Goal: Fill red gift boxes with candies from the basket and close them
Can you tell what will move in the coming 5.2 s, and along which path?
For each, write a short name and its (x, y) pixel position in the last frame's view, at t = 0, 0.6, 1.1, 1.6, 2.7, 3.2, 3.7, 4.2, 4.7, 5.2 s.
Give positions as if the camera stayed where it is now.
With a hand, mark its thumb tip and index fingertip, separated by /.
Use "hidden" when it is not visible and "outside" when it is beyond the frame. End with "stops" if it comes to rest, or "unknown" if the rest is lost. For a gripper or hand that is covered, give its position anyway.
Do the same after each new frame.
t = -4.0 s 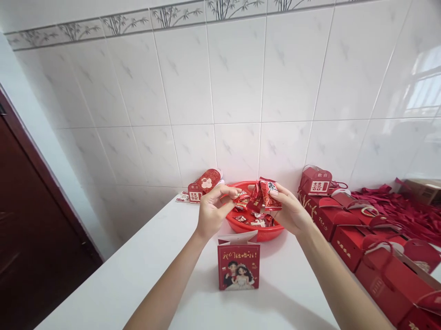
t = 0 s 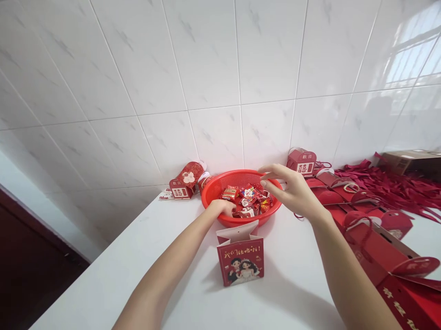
right hand: (263, 181)/(259, 177) (259, 186)/(253, 183) (252, 196)/(248, 192) (254, 212)/(253, 214) (246, 227)/(244, 225) (246, 208)/(242, 206) (241, 203)/(244, 205) (248, 194)/(253, 198) (249, 193)/(258, 199) (251, 192)/(259, 197)

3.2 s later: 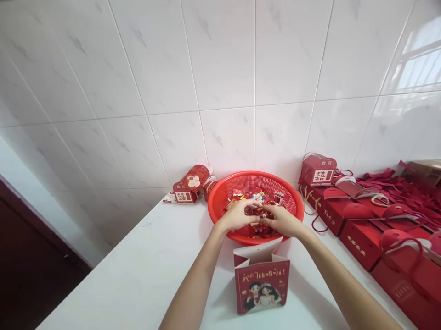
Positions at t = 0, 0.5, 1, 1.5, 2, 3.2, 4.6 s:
red gift box with wedding couple picture: (262, 283) (262, 283) (262, 283) (262, 283) (262, 283) (272, 297) (282, 318)
dark red candy packet with gold lettering: hidden hidden (265, 204) (264, 203) (266, 203) (265, 209) (277, 209)
left hand: (260, 221)/(263, 209) (264, 205)/(264, 202) (264, 204)/(260, 204) (264, 205)/(259, 206) (257, 203)/(251, 190) (263, 328)/(276, 271) outside/(297, 312)
right hand: (261, 219)/(255, 216) (260, 214)/(261, 217) (268, 204)/(271, 208) (269, 203)/(277, 209) (271, 202)/(277, 207) (268, 203)/(271, 203) (282, 200)/(284, 201)

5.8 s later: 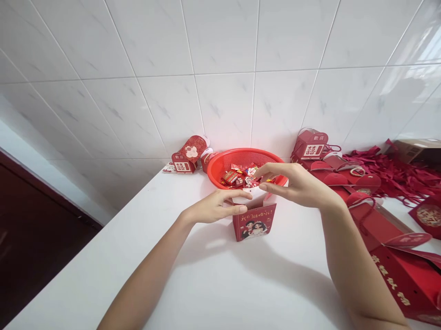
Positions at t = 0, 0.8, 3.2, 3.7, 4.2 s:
left hand: (248, 211)/(254, 199) (242, 200)/(242, 201) (274, 259)/(269, 232) (274, 266)/(272, 243) (192, 226)/(188, 220)
right hand: (261, 185)/(253, 180) (257, 194)/(256, 198) unknown

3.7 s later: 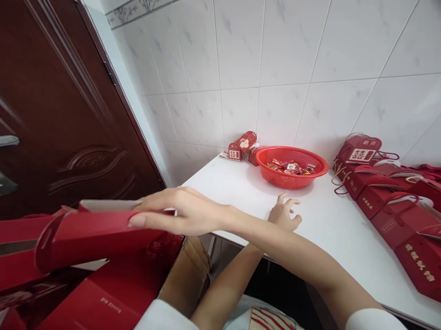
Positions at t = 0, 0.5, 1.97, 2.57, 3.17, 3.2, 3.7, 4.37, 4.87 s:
red gift box with window: hidden (256, 157) (287, 170) stops
left hand: (300, 220)/(301, 207) (247, 179)/(244, 177) (283, 157)/(282, 160) (276, 178)/(282, 179) (282, 162)/(286, 166) (282, 160)/(286, 165) (283, 158)/(279, 162) (277, 156)/(281, 151) (284, 162)/(290, 158)

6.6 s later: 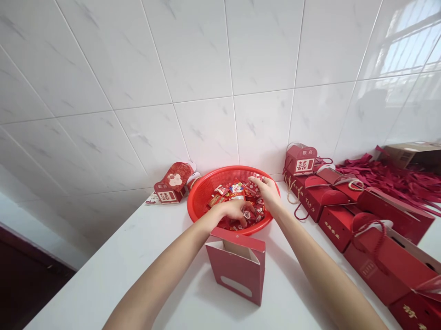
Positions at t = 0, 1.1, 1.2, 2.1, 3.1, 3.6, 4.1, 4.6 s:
bunch of red and white candy packets: (254, 184) (262, 182) (261, 182) (261, 182) (264, 181) (263, 182) (261, 182) (256, 175)
small red and white wrapped candy: hidden hidden hidden hidden hidden (253, 190) (252, 190) (232, 185)
left hand: (245, 225)/(255, 215) (255, 222)/(264, 214) (253, 220)/(261, 213) (245, 226)/(257, 221) (259, 214)/(262, 213) (255, 201)/(256, 200) (253, 197)/(258, 198) (227, 185)/(230, 178)
right hand: (249, 176)/(252, 182) (259, 172)/(263, 177) (259, 172)/(263, 176) (259, 173)/(260, 175) (263, 172)/(264, 174) (261, 170)/(264, 174) (262, 172)/(263, 174) (256, 169)/(250, 170)

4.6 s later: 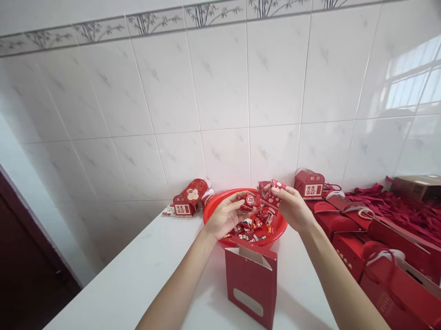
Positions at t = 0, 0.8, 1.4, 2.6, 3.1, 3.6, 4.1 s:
red gift box with window: (252, 284) (252, 284) (253, 284) (256, 271) (256, 269) (256, 268) (258, 264)
bunch of red and white candy packets: (271, 192) (262, 215) (270, 243) (260, 238) (258, 233) hidden hidden
small red and white wrapped candy: (249, 200) (233, 216) (232, 251) hidden hidden hidden hidden
left hand: (245, 200)/(247, 194) (236, 219)/(241, 215) (241, 264)/(247, 255) (250, 252)/(256, 244) (250, 256)/(257, 238) (249, 250)/(255, 238) (249, 245)/(255, 222)
right hand: (272, 188)/(266, 189) (254, 228)/(254, 226) (265, 262)/(272, 263) (254, 255)/(259, 250) (250, 245)/(251, 240) (260, 227)/(256, 218) (265, 238)/(258, 232)

